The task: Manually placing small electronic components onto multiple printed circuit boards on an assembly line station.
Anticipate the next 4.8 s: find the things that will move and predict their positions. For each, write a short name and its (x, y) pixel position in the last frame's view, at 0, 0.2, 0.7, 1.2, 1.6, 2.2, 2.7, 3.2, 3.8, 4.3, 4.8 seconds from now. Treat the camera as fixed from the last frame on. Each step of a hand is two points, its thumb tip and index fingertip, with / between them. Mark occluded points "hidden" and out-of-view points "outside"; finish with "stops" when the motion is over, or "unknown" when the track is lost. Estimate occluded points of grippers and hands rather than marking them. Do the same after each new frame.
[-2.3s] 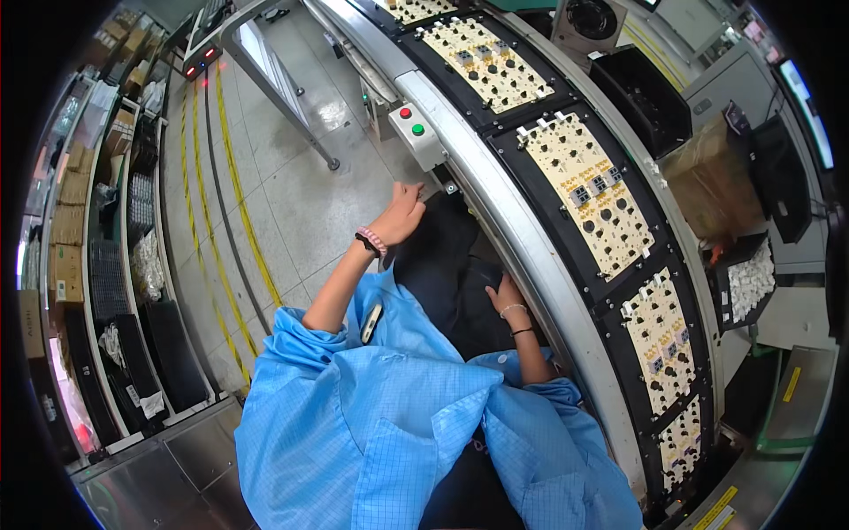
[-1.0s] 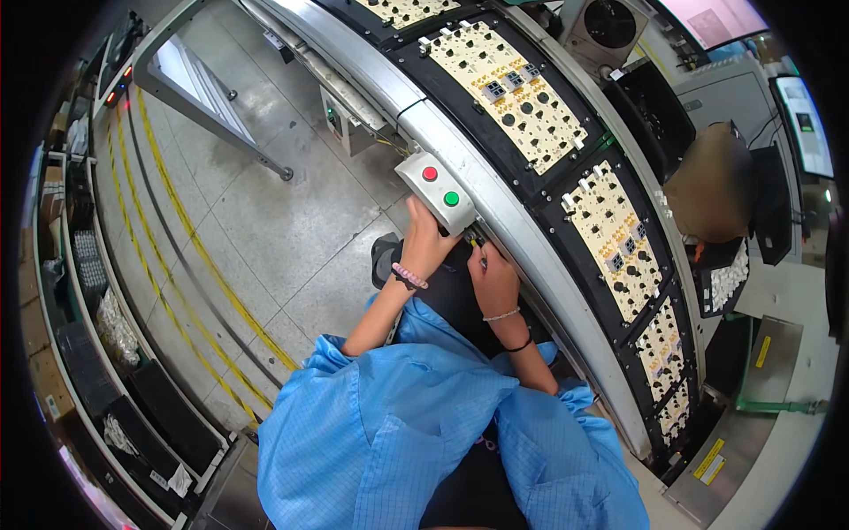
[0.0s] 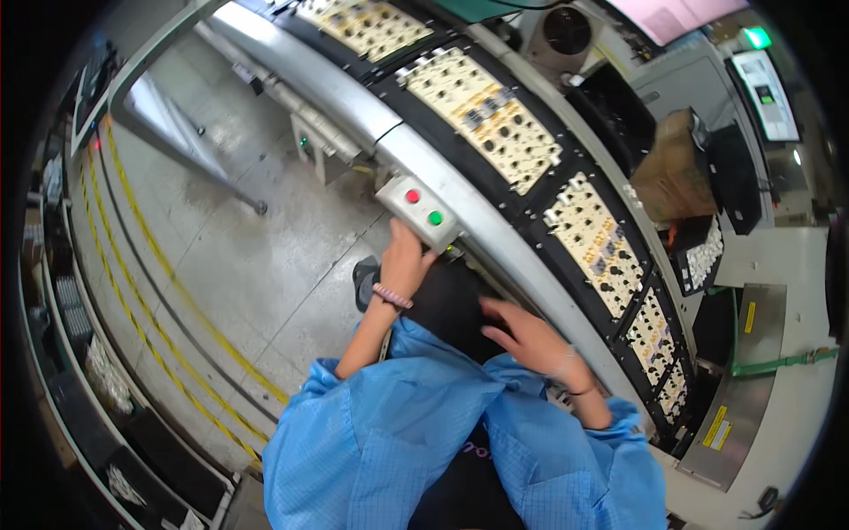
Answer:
white plastic connector: hidden hidden hidden hidden hidden hidden (725, 358) (711, 360) (706, 369) (691, 366) (692, 369)
small black component: hidden hidden hidden hidden (655, 110) (723, 275) (714, 332) (703, 314) hidden hidden hidden
left hand: (434, 251)/(416, 218) (424, 253)/(402, 226) (658, 242)/(649, 244) (624, 108)/(625, 102) (655, 104)/(656, 106) (723, 275)/(724, 272) (714, 331)/(715, 327) (703, 312)/(705, 309) (703, 315)/(703, 314) (703, 172)/(701, 168) (603, 87)/(604, 86)
right hand: (489, 328)/(487, 294) (638, 209)/(627, 210) (636, 135)/(639, 126) (733, 248)/(738, 241) (720, 240)/(727, 234) (732, 245)/(733, 241) (738, 347)/(742, 342) (719, 361)/(717, 351) (715, 371)/(713, 362) (697, 370)/(700, 369) (696, 377)/(700, 368)

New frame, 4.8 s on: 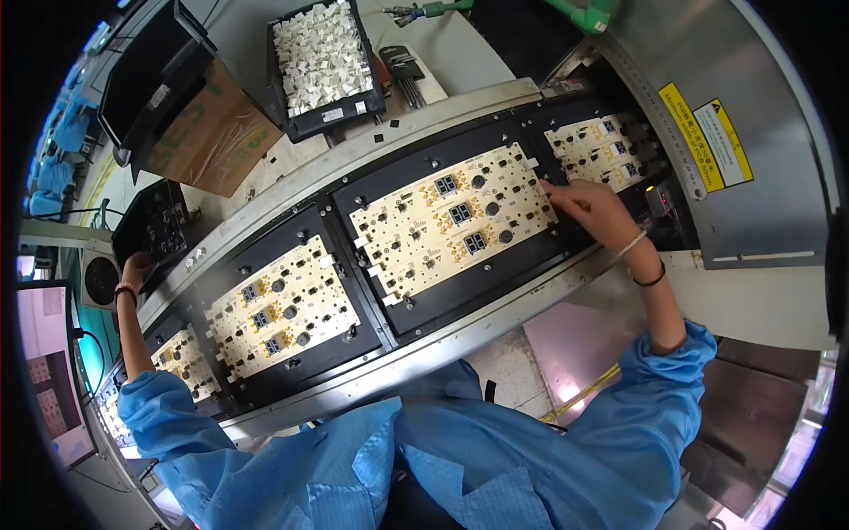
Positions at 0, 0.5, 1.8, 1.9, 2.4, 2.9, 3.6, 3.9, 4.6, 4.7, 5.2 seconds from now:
white plastic connector: (543, 187) (595, 188) stops
white plastic connector: hidden (579, 181) (591, 202) (588, 201) (595, 201) (587, 194) (601, 206) stops
small black component: hidden (137, 265) (447, 222) hidden hidden hidden hidden hidden hidden hidden hidden
small black component: hidden hidden hidden hidden hidden hidden (114, 254) (209, 220) (489, 236) (497, 233) hidden
left hand: (151, 261)/(151, 255) (133, 266)/(133, 259) (442, 223)/(439, 219) (437, 225)/(440, 216) (135, 225)/(135, 222) (147, 257)/(148, 253) (109, 259)/(108, 251) (193, 238)/(198, 211) (485, 236)/(482, 233) (493, 234)/(490, 231) (487, 232)/(484, 197)
right hand: (558, 201)/(546, 177) (586, 171)/(563, 173) (589, 199)/(584, 187) (584, 199)/(582, 184) (595, 207)/(593, 193) (608, 216)/(584, 195) (597, 181)/(580, 154) (600, 201)/(582, 178) (595, 225)/(582, 203) (598, 221)/(586, 199) (610, 179)/(598, 154)

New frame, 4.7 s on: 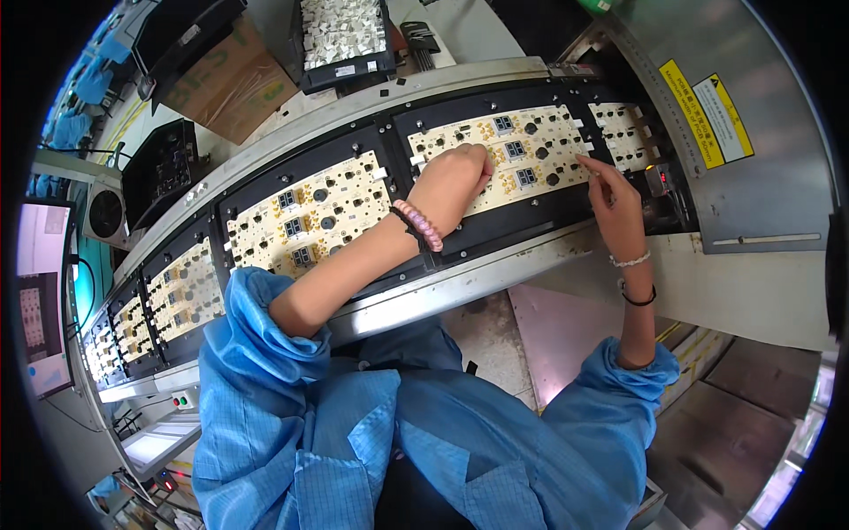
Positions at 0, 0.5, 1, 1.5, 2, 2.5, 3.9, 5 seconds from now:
white plastic connector: hidden hidden hidden hidden hidden hidden (487, 156) (471, 191)
small black component: hidden hidden hidden hidden hidden hidden (147, 198) (247, 236)
left hand: (484, 177)/(481, 173) (475, 167)/(475, 134) (461, 189)/(433, 144) (464, 221)/(438, 163) (464, 243)/(443, 183) (463, 258)/(446, 203) (146, 199)/(144, 197) (238, 241)/(238, 232)
right hand: (593, 179)/(581, 155) (609, 144)/(598, 117) (599, 147)/(589, 121) (613, 184)/(609, 155) (591, 190)/(580, 156) (539, 160)/(522, 142) (404, 136)/(406, 151) (415, 196)/(416, 183)

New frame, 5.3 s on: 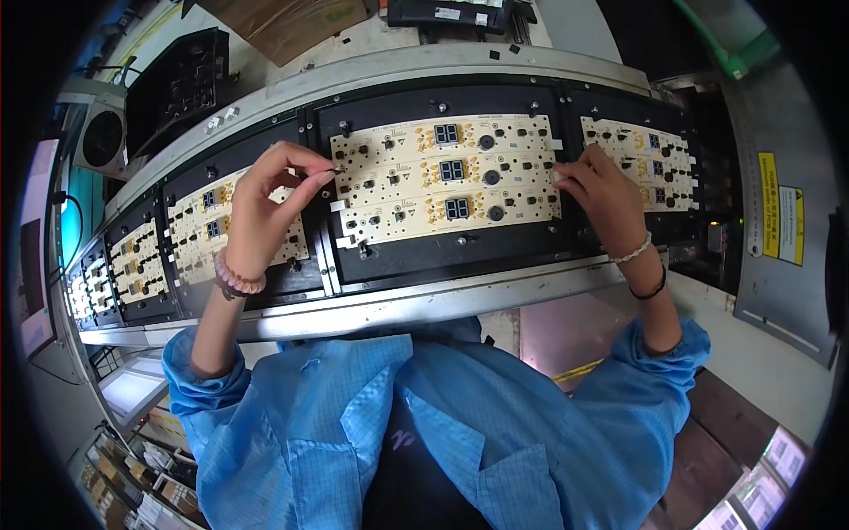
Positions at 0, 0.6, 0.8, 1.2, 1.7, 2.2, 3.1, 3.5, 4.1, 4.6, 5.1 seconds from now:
white plastic connector: (557, 175) (558, 184) (560, 183) (573, 184) (570, 179) (576, 192) (632, 174) stops
white plastic connector: hidden hidden hidden hidden hidden hidden (635, 157) (650, 187) (642, 201) (655, 204) (649, 207)
small black component: (336, 171) (375, 139) (381, 138) (398, 134) hidden hidden hidden hidden hidden hidden hidden
small black component: hidden hidden hidden hidden hidden hidden (179, 86) (237, 48) (485, 171) (535, 174) (537, 170)
left hand: (327, 178)/(327, 165) (364, 142)/(364, 132) (372, 138)/(374, 128) (388, 135)/(385, 125) (381, 143)/(384, 137) (271, 144)/(277, 136) (174, 86)/(176, 83) (215, 56)/(223, 40) (472, 175)/(478, 161) (524, 177)/(527, 165) (525, 174)/(527, 161)
right hand: (562, 184)/(567, 173) (549, 191)/(556, 179) (553, 190)/(558, 177) (565, 188)/(571, 174) (572, 183)/(572, 174) (555, 208)/(553, 197) (646, 141)/(624, 137) (653, 191)/(652, 177) (654, 208)/(656, 195) (666, 208)/(668, 198) (660, 213)/(663, 208)

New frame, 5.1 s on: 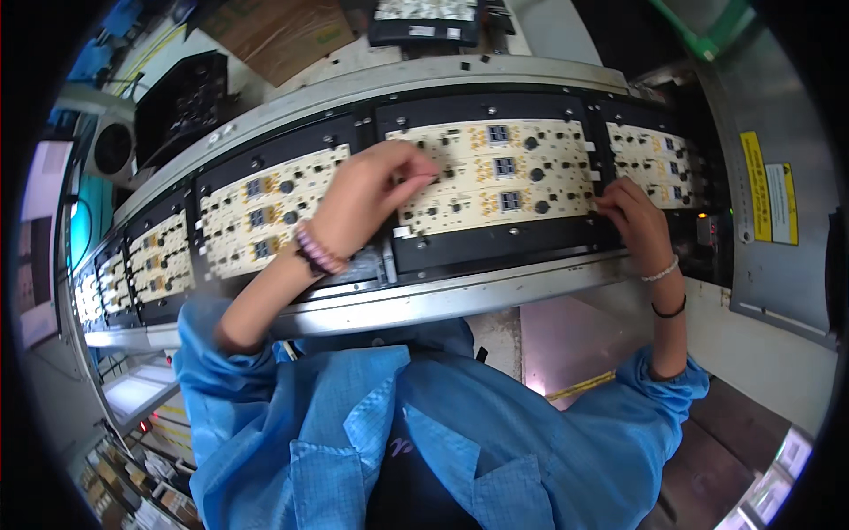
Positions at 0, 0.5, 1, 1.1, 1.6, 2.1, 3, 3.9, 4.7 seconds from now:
small black component: (436, 176) (453, 163) hidden hidden hidden hidden hidden hidden hidden
small black component: hidden hidden hidden hidden hidden (167, 124) (156, 102) (505, 195) hidden
left hand: (424, 181)/(426, 169) (444, 168)/(443, 162) (319, 121)/(336, 99) (206, 104)/(211, 95) (172, 140)/(173, 139) (165, 121)/(161, 123) (147, 110)/(150, 98) (501, 197)/(504, 190) (510, 194)/(527, 170)
right hand: (604, 207)/(607, 201) (615, 187)/(602, 179) (495, 40)/(468, 43) outside outside (628, 116)/(612, 107) (650, 197)/(630, 169) (656, 234)/(636, 196) (620, 225)/(592, 191)

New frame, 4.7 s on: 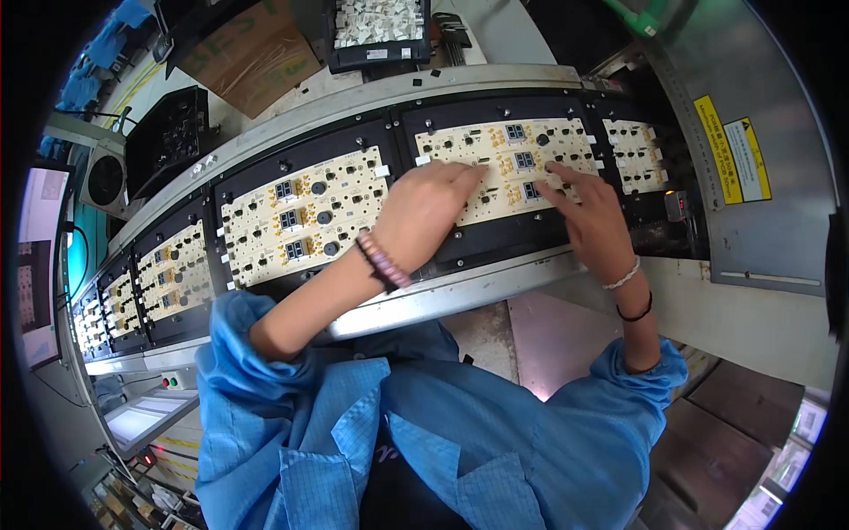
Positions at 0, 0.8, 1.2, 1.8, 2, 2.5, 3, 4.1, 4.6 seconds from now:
handful of white plastic connectors: hidden hidden hidden hidden hidden hidden (339, 10) (414, 71) (415, 117)
small black component: hidden hidden hidden hidden hidden hidden hidden (134, 180) (289, 185)
left hand: (464, 195)/(476, 171) (444, 189)/(423, 137) (448, 196)/(436, 148) (448, 190)/(447, 153) (404, 214)/(399, 167) (151, 213)/(141, 191) (156, 186)/(154, 182) (133, 180)/(133, 179) (281, 189)/(280, 181)
right hand: (579, 212)/(544, 183) (552, 145)/(520, 131) (528, 171)/(489, 154) (491, 211)/(457, 195) (496, 224)/(468, 206) (424, 105)/(390, 97) (340, 24)/(336, 10) (424, 59)/(401, 69) (423, 98)/(407, 104)

